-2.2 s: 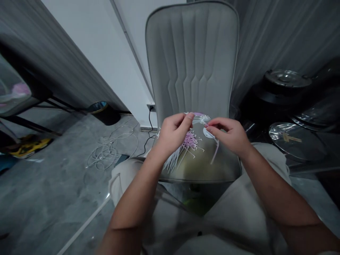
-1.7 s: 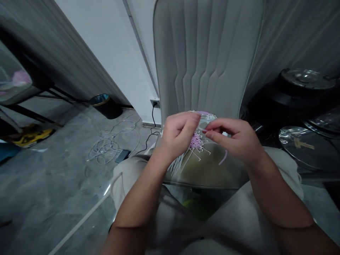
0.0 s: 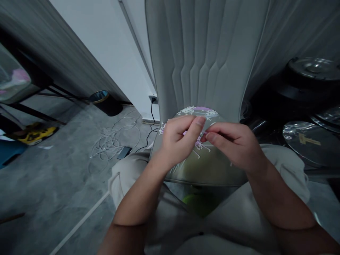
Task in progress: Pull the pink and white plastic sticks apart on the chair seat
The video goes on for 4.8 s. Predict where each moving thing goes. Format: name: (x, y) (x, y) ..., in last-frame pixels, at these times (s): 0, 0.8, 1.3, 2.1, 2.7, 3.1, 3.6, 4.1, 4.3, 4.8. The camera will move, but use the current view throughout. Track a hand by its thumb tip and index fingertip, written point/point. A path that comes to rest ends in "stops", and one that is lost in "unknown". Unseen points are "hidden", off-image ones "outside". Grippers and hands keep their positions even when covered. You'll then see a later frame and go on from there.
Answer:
pink plastic stick with white tip: (220, 140) (227, 137) (230, 137) (230, 137) (230, 137) (231, 137) (235, 138) (236, 142) stops
left hand: (205, 118)/(195, 141) (209, 139)/(212, 128) (212, 141)/(210, 132) (211, 138)/(211, 133) (214, 141)/(208, 134) (213, 139)/(209, 135) (205, 142)/(219, 138) (210, 148)/(221, 144) (211, 149)/(222, 146) (212, 149)/(222, 149)
right hand: (205, 135)/(201, 144) (209, 130)/(206, 141) (212, 130)/(207, 141) (213, 132)/(208, 141) (213, 130)/(208, 140) (214, 130)/(207, 140) (214, 135)/(215, 146) (215, 145)/(231, 156) (217, 144)/(230, 157) (218, 145)/(227, 159)

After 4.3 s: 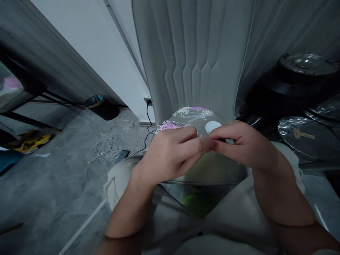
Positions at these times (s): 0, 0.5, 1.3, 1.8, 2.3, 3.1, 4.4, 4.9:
left hand: (201, 150)/(211, 146) (202, 150)/(211, 149) (203, 149)/(211, 146) (203, 151)/(212, 146) (204, 152)/(213, 146) (206, 153)/(215, 148) (209, 155)/(214, 148) (208, 155)/(215, 149)
right hand: (206, 144)/(220, 157) (207, 146)/(217, 159) (206, 146)/(221, 156) (209, 145)/(218, 156) (209, 146)/(217, 157) (210, 146)/(212, 158) stops

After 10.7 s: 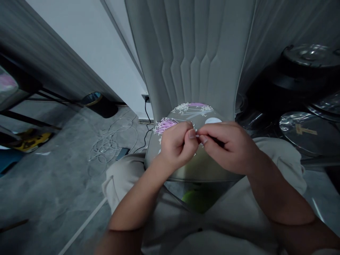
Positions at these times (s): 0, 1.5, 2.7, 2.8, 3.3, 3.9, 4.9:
pink plastic stick with white tip: (214, 139) (211, 135) (207, 131) stops
left hand: (196, 132)/(192, 145) (188, 129)/(192, 139) (185, 126)/(189, 135) (185, 126)/(189, 135) (184, 125)/(189, 134) (185, 126)/(190, 135) (186, 125)/(187, 136)
right hand: (202, 139)/(205, 150) (199, 133)/(198, 143) (195, 127)/(194, 130) (195, 129)/(194, 130) (193, 129)/(194, 129) (194, 131)/(194, 132) (193, 130)/(195, 129)

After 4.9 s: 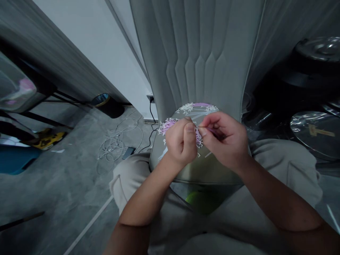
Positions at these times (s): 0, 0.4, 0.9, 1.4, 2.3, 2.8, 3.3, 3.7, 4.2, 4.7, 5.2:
pink plastic stick with white tip: (214, 132) (214, 136) (214, 135) (212, 136) (215, 136) (213, 139) (211, 138) (211, 140) (214, 138) (196, 145) (196, 147)
left hand: (191, 127)/(192, 138) (190, 127)/(192, 139) (193, 130)/(195, 140) (191, 129)/(199, 141) (194, 132)/(194, 146) (194, 131)/(194, 146) (190, 131)/(193, 143) (192, 132)/(195, 144) (178, 117)/(189, 133) (181, 102)/(217, 125) (179, 109)/(201, 118)
right hand: (198, 132)/(200, 131) (198, 135)/(201, 134) (202, 137)/(203, 137) (200, 138)/(200, 137) (201, 138)/(204, 137) (200, 143)/(202, 141) (199, 141)/(200, 139) (201, 142)/(202, 143) (200, 141)/(201, 141) (190, 146)/(189, 149) (189, 149)/(188, 150)

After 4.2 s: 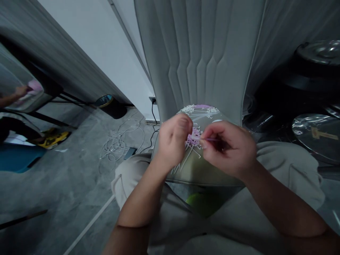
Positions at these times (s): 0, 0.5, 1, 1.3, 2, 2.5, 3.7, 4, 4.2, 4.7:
pink plastic stick with white tip: (214, 140) (196, 146) (196, 148) (196, 147) (197, 145) (205, 136) (210, 126) (212, 125) (213, 125) (211, 127)
left hand: (179, 118)/(189, 134) (181, 104)/(216, 126) (179, 111)/(201, 120) (185, 113)/(202, 117) (202, 117)/(210, 121) (182, 118)/(185, 138) (199, 124)/(195, 125) (201, 123)/(200, 122) (202, 124)/(200, 123) (198, 127)/(196, 133)
right hand: (200, 142)/(201, 142) (190, 147)/(189, 149) (189, 150)/(188, 151) (190, 148)/(188, 149) (191, 147)/(192, 149) (193, 138)/(193, 136) (201, 124)/(198, 126) (206, 124)/(199, 129) (206, 124)/(200, 131) (204, 127)/(199, 134)

